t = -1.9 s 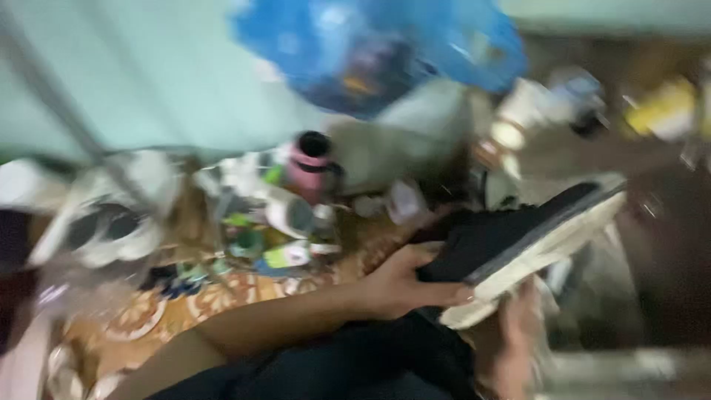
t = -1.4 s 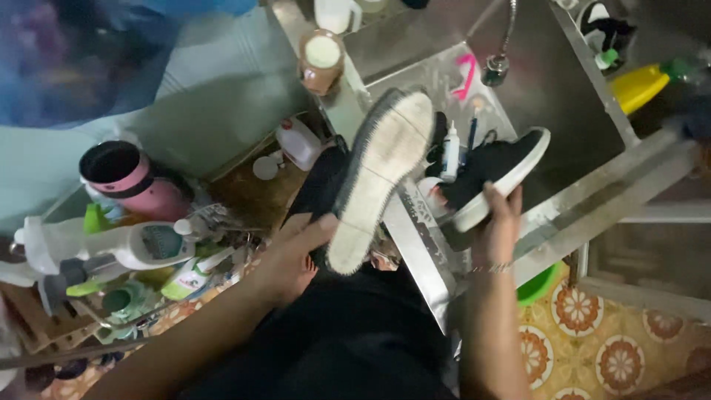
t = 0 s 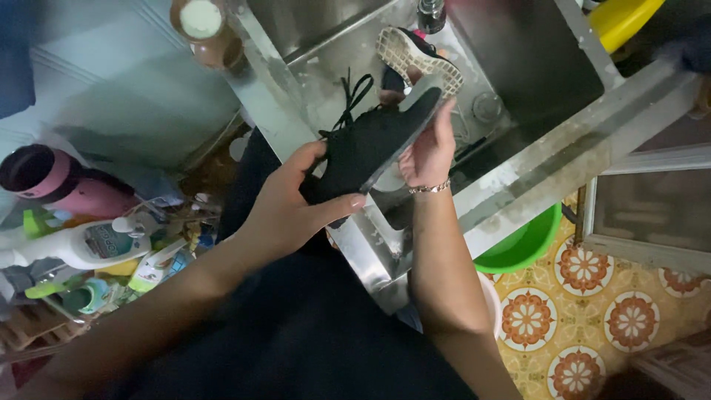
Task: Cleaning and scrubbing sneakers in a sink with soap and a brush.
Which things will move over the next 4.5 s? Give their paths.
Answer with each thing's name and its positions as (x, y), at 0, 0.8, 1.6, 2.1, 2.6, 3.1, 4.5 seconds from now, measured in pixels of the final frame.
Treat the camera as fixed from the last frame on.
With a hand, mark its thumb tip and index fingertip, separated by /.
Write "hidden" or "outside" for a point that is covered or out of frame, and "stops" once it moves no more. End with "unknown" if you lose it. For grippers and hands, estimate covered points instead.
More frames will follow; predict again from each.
black sneaker with grey toe: (372, 147) (351, 152) (347, 159) (360, 116) (531, 56) (571, 38) (454, 72)
left hand: (360, 204)/(345, 156) (325, 212)/(306, 177) (310, 160)/(331, 155) (311, 82)/(358, 84) outside/(400, 5) outside (428, 110)/(435, 98)
right hand: (451, 99)/(413, 68) (429, 113)/(385, 78) (407, 105)/(355, 114) (419, 107)/(405, 113) (528, 53)/(521, 51) (622, 46)/(554, 34) (448, 83)/(468, 66)

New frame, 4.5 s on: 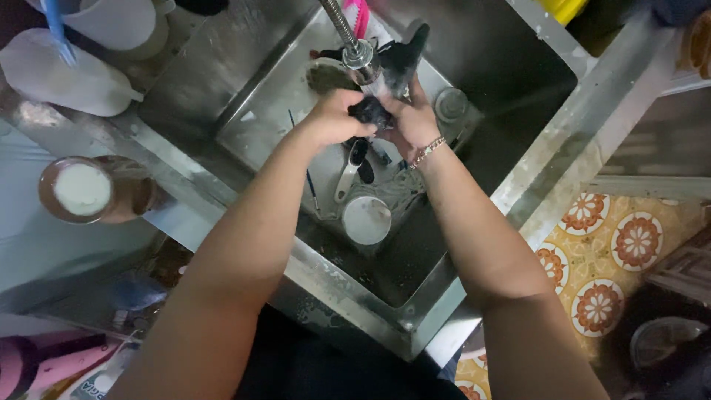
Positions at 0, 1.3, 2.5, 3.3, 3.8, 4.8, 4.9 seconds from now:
black sneaker with grey toe: (389, 80) (383, 80) (373, 143) (301, 283) (286, 288) (333, 309) (337, 313)
white brush with orange handle: hidden hidden hidden hidden (410, 208) (397, 278) (427, 277)
left hand: (374, 133)/(378, 114) (352, 62)/(358, 78) (317, 191)/(317, 184) (273, 370)/(269, 348) (273, 318)/(264, 309) (301, 307)/(333, 294) (311, 316)/(341, 300)
right hand: (386, 96)/(402, 66) (384, 80)/(379, 80) (394, 145)/(372, 135) (378, 180)/(383, 167) (435, 239)/(433, 219) (396, 286)/(410, 278) (416, 284)/(433, 279)

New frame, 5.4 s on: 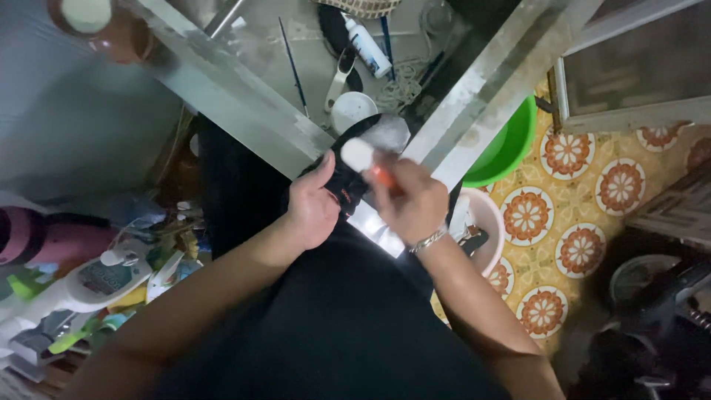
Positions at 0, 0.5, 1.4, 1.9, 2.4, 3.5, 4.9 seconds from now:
black sneaker with grey toe: (358, 167) (348, 175) (346, 188) (358, 195) (354, 191) (353, 186) (366, 191)
white brush with orange handle: (372, 169) (470, 160) (395, 196) (442, 177) (380, 214) (433, 180) (433, 180)
left hand: (325, 154)/(355, 149) (390, 214)/(398, 182) (386, 246)/(369, 234) (393, 247)/(371, 238) (397, 252)/(396, 229) (391, 246)/(382, 226) (397, 264)/(400, 219)
right hand: (383, 164)/(395, 160) (459, 159)/(467, 155) (403, 200)/(413, 186) (424, 188)/(436, 183) (385, 217)/(396, 208) (415, 188)/(426, 179) (422, 188)/(436, 177)

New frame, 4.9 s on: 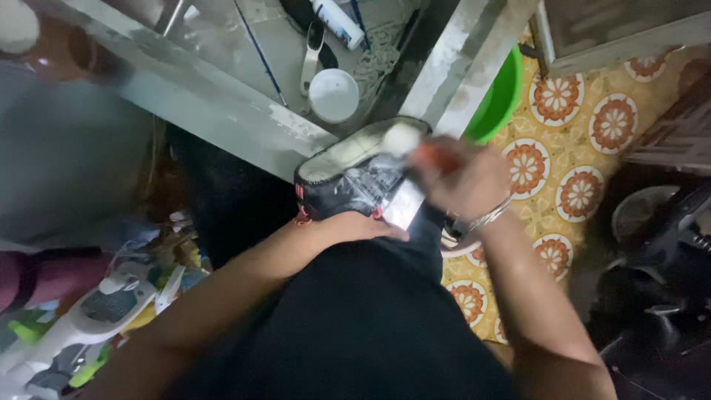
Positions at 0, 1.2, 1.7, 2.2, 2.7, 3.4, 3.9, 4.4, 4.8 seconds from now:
black sneaker with grey toe: (358, 172) (363, 173) (363, 176) (370, 171) (389, 169) (392, 158) (351, 172) (355, 183) (365, 187)
white brush with orange handle: (422, 150) (436, 115) (405, 157) (450, 134) (313, 45) outside (431, 141) (393, 183) (440, 148)
left hand: (400, 241)/(396, 195) (403, 240)/(401, 191) (412, 247)/(409, 183) (407, 241)/(403, 175) (392, 155)/(418, 183) (416, 211)/(398, 188) (383, 233)/(382, 152) (389, 247)/(389, 169) (391, 242)/(389, 169)
right hand: (412, 161)/(425, 147) (429, 130)/(435, 116) (402, 168)/(409, 153) (438, 139)/(455, 130) (319, 69)/(312, 29) outside (427, 147)/(432, 138) (391, 191)/(405, 179) (434, 151)/(445, 150)

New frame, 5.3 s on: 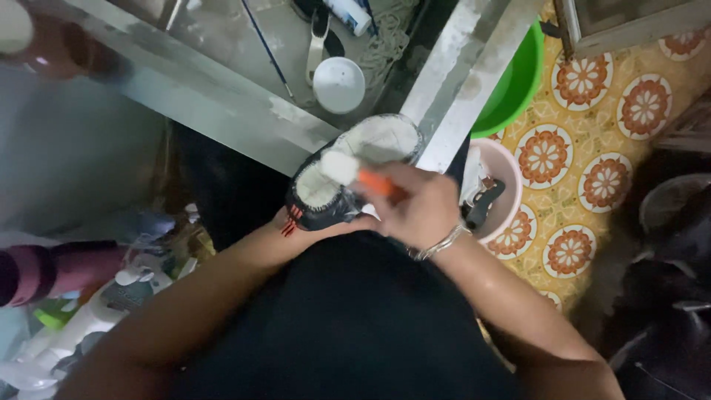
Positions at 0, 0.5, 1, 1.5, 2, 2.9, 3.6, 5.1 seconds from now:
black sneaker with grey toe: (353, 172) (351, 171) (343, 175) (349, 171) (347, 167) (344, 173) (336, 160) (308, 131)
white brush with orange handle: (364, 178) (358, 168) (368, 151) (355, 185) (324, 193) (423, 132) (384, 158) (338, 161)
left hand: (381, 232)/(377, 161) (383, 235)/(382, 175) (384, 237)/(379, 172) (381, 242)/(386, 184) (375, 238)/(379, 181) (382, 241)/(381, 161) (366, 172)/(383, 160) (211, 105)/(294, 91)
right hand: (364, 190)/(376, 178) (365, 177)/(374, 165) (364, 160)/(368, 145) (359, 200)/(354, 181) (335, 209)/(334, 190) (416, 132)/(425, 130) (397, 160)/(404, 148) (347, 155)/(359, 140)

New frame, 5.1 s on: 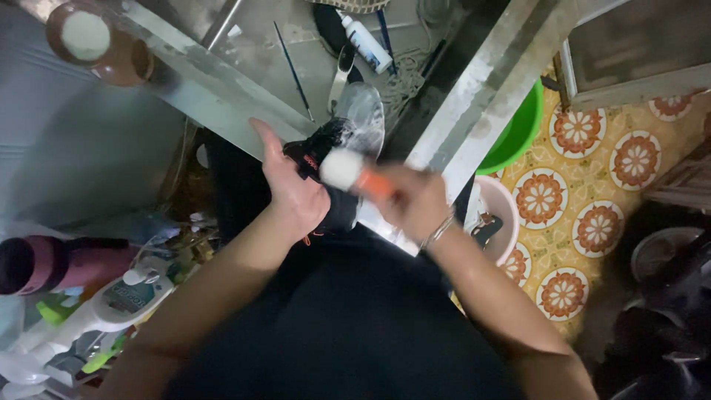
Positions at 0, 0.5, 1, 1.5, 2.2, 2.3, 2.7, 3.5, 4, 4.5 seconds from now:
black sneaker with grey toe: (339, 150) (345, 161) (348, 152) (340, 166) (317, 126) (316, 122) (349, 112) (358, 131) (362, 136) (361, 147)
white brush with orange handle: (364, 180) (405, 141) (359, 199) (362, 144) (401, 115) (407, 110) (433, 91) (385, 130) (396, 129) (400, 134)
left hand: (255, 119)/(329, 113) (263, 122)/(335, 112) (271, 121)/(341, 115) (263, 118)/(341, 113) (215, 99)/(284, 73) (209, 103)/(282, 75) (262, 96)/(352, 90) (281, 101)/(373, 111) (294, 106)/(375, 116) (308, 120)/(373, 131)
right hand: (373, 175)/(386, 163) (390, 163)/(396, 154) (371, 201)/(375, 186) (371, 147)/(378, 136) (366, 130)/(363, 113) (368, 124)/(367, 111) (425, 111)/(428, 93) (393, 134)/(403, 129) (391, 145)/(395, 133) (408, 133)/(419, 124)

